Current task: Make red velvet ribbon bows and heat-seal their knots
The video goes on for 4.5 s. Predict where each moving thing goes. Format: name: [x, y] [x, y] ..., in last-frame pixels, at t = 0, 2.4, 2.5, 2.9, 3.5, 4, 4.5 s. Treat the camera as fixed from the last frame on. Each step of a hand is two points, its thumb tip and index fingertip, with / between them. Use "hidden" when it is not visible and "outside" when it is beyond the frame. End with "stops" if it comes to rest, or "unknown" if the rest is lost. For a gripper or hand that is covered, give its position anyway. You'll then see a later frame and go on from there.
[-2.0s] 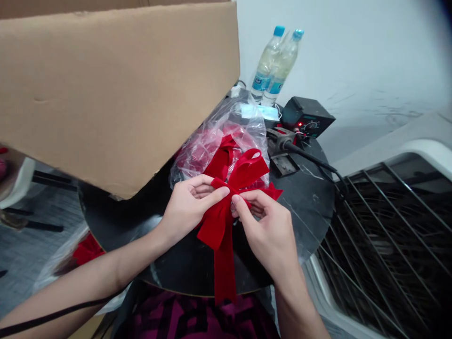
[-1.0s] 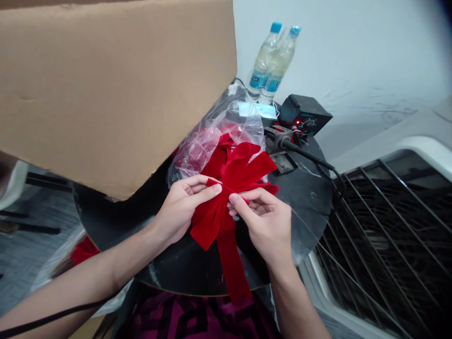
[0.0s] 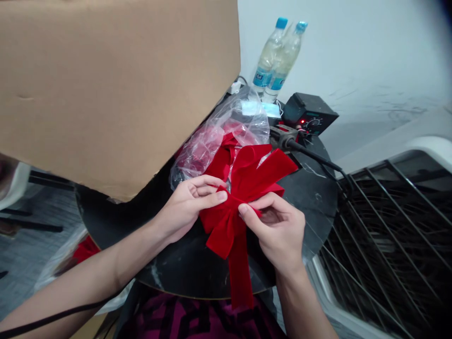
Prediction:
red velvet ribbon bow: [234, 200] [220, 196] [221, 196] [219, 193] [225, 199] [224, 203] [222, 213]
left hand: [231, 198]/[226, 187] [222, 202]/[219, 185] [220, 203]/[218, 186] [224, 191]/[212, 188] [230, 198]/[217, 189] [225, 196]/[217, 184] [228, 214]/[215, 191]

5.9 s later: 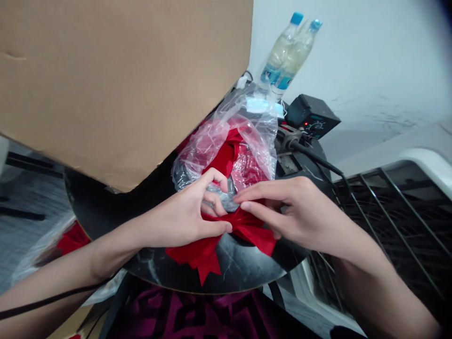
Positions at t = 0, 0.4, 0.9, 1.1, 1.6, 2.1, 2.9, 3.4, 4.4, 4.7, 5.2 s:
red velvet ribbon bow: [230, 221] [233, 223] [236, 209] [235, 207] [228, 189] [223, 178] [224, 183] [219, 182] [224, 197] [229, 204] [229, 202]
left hand: [238, 229]/[225, 195] [241, 230]/[232, 197] [237, 214]/[231, 179] [238, 209]/[227, 183] [228, 191]/[212, 167] [227, 179]/[206, 158] [224, 177]/[204, 160] [220, 181]/[197, 159] [225, 199]/[205, 171] [229, 207]/[210, 173] [228, 207]/[215, 174]
right hand: [241, 211]/[234, 212] [235, 214]/[234, 220] [247, 219]/[245, 216] [250, 214]/[245, 211] [231, 206]/[226, 201] [222, 201]/[220, 205] [231, 198]/[223, 193] [253, 199]/[251, 182] [249, 197]/[247, 201] [256, 206]/[257, 209] [254, 206]/[253, 200]

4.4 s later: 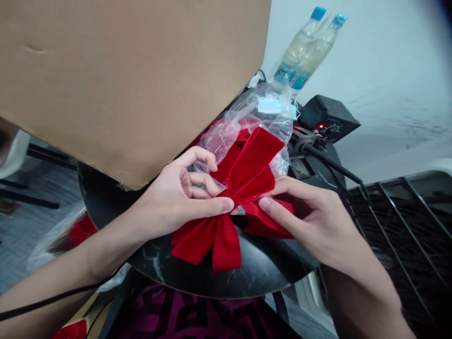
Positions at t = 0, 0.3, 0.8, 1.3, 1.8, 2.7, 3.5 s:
red velvet ribbon bow: [234, 202] [239, 209] [238, 206] [243, 210] [246, 212] [247, 204] [233, 192]
left hand: [235, 204]/[215, 173] [240, 213]/[220, 175] [238, 212]/[226, 177] [239, 216]/[234, 188] [245, 212]/[251, 212] [247, 203]/[252, 200] [234, 190]/[235, 184]
right hand: [260, 203]/[258, 206] [268, 213]/[268, 216] [265, 212]/[263, 205] [250, 217]/[246, 223] [250, 214]/[249, 230] [254, 204]/[254, 225] [306, 151]/[321, 148]

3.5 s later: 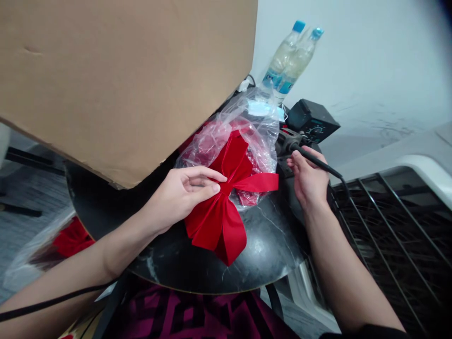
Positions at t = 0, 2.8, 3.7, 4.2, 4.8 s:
red velvet ribbon bow: [225, 188] [225, 204] [225, 203] [224, 203] [225, 198]
black soldering iron: [304, 153] hidden [272, 234] [319, 199] [356, 171]
left hand: [226, 186]/[226, 180] [227, 205]/[233, 199] [228, 205]/[234, 198] [226, 203]/[234, 197] [224, 199]/[228, 192]

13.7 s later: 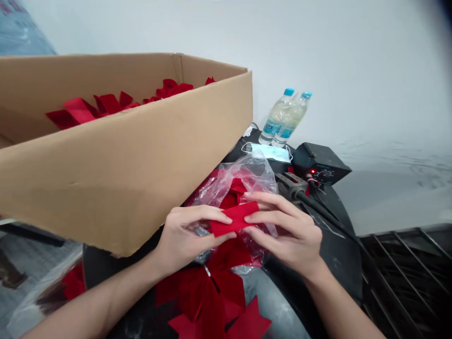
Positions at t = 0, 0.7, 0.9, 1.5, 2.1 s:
short red velvet strip: [235, 218] [235, 220] [236, 225] [233, 227] [223, 285]
left hand: [230, 235]/[232, 223] [230, 225]/[233, 217] [233, 228]/[236, 221] [229, 227]/[233, 213] [212, 288]/[204, 272]
right hand: [249, 226]/[246, 222] [241, 222]/[238, 213] [237, 227]/[233, 217] [238, 230]/[232, 228] [236, 297]/[232, 300]

